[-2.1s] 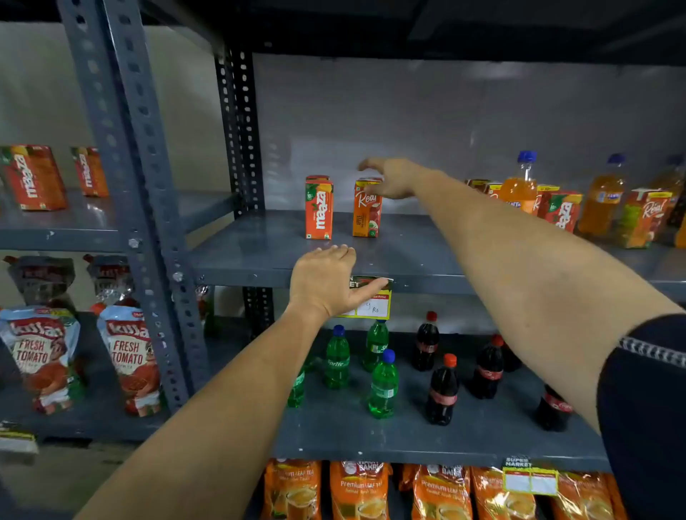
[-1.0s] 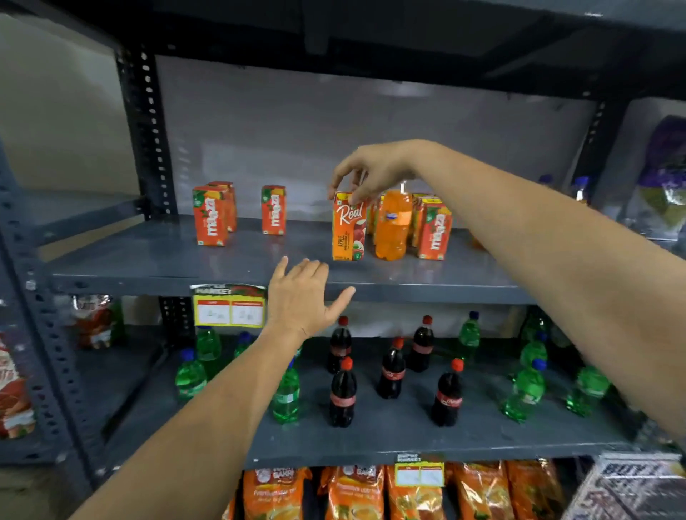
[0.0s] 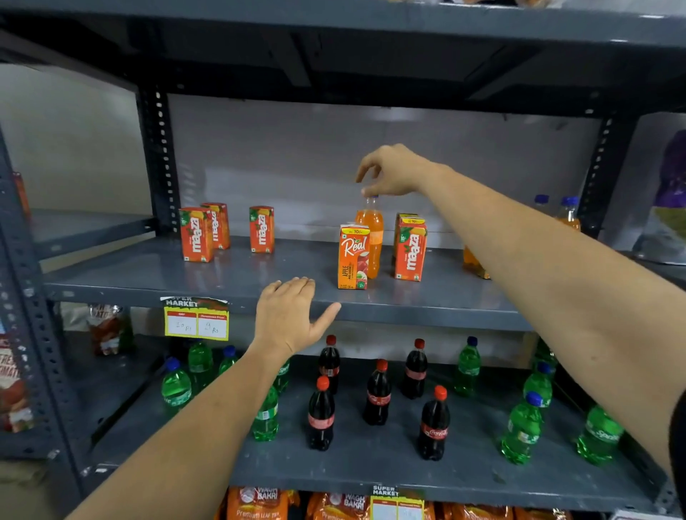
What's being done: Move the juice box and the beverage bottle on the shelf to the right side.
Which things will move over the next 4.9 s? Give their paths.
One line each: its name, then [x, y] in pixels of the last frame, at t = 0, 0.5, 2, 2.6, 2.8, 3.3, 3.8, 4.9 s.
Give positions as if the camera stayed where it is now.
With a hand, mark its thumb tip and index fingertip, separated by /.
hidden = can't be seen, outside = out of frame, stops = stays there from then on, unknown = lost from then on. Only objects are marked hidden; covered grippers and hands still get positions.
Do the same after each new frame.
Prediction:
orange Fanta bottle: [371, 234] [375, 229] [548, 251] [544, 269] stops
orange Real juice box: [498, 251] [498, 251] [498, 251] [498, 251] [499, 254] [480, 235] [455, 260] [455, 258]
left hand: [334, 302]/[310, 288] [355, 314]/[342, 292] [517, 319]/[481, 294] [462, 318]/[434, 289] [432, 321]/[410, 293] [353, 307]/[339, 294] [338, 296]/[319, 290] [340, 299]/[319, 287]
right hand: [364, 195]/[359, 184] [377, 202]/[369, 198] [569, 216]/[549, 207] [490, 235]/[482, 219] [498, 239]/[484, 233] [485, 220]/[472, 216] [456, 238]/[441, 237] [418, 234]/[402, 233]

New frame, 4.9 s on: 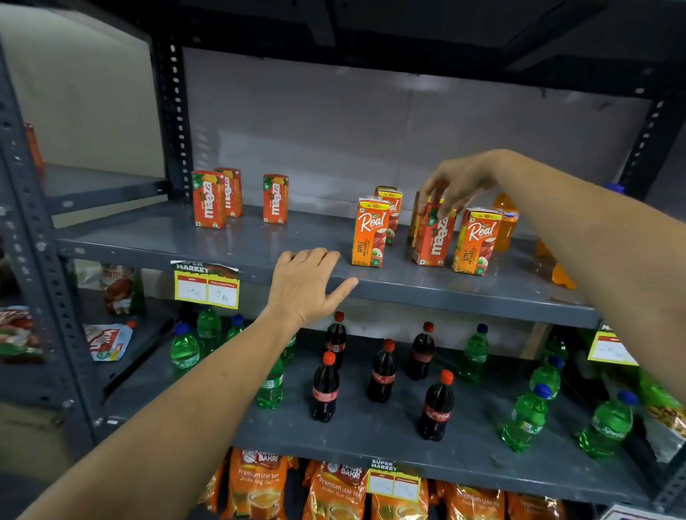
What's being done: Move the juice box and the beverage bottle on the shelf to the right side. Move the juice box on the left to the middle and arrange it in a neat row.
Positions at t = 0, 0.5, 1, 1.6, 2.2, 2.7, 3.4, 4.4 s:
red Maaza juice box: [433, 234] [383, 181] [270, 199] [261, 206] [266, 204] [263, 205] stops
red Maaza juice box: [209, 199] [209, 199] [209, 199] [210, 195] [223, 201] [223, 201] [217, 199] [210, 200]
left hand: [353, 276]/[331, 262] [285, 269]/[269, 243] [243, 249]/[246, 235] [201, 195]/[185, 199] [224, 209]/[203, 188] [223, 207]/[203, 187] [221, 206]/[194, 181] [374, 245]/[355, 217]
right hand: [439, 214]/[422, 211] [376, 166]/[366, 162] [265, 180]/[258, 175] [242, 175]/[268, 152] [243, 203]/[277, 201] [241, 201]/[275, 198] [239, 198]/[279, 192] [488, 219]/[507, 199]

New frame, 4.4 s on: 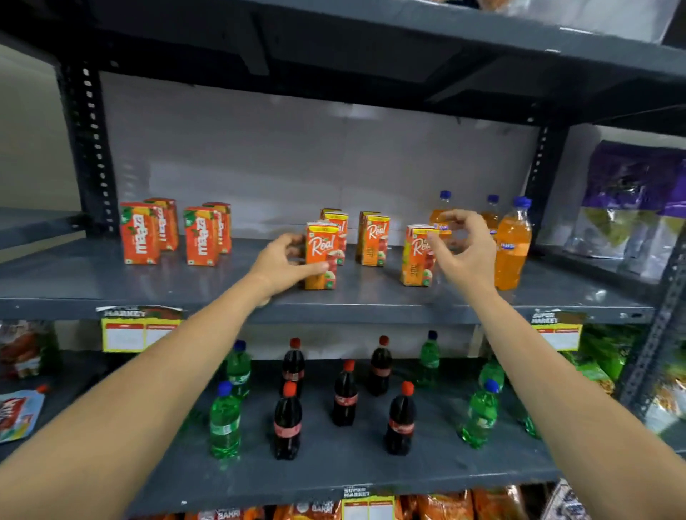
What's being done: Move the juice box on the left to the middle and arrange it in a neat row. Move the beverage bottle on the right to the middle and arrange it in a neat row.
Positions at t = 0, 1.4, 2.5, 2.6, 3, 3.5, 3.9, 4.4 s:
orange Real juice box: [320, 256] [341, 250] stops
orange Fanta bottle: [511, 247] [511, 247] [511, 247] [511, 247] [492, 246] [458, 238] [451, 238] [449, 238]
orange Real juice box: [420, 255] [381, 251] stops
orange Fanta bottle: hidden hidden [532, 237] [532, 237] [516, 241] [511, 239] stops
left hand: [327, 268]/[306, 241] [348, 258]/[330, 234] [503, 270]/[470, 257] [525, 266]/[489, 249] [524, 262]/[489, 240] [484, 252]/[462, 230] [475, 251]/[456, 230] [472, 253]/[452, 230]
right hand: [429, 235]/[443, 216] [389, 259]/[390, 243] [531, 274]/[536, 282] [544, 270]/[549, 278] [519, 250]/[518, 235] [510, 251]/[510, 236] stops

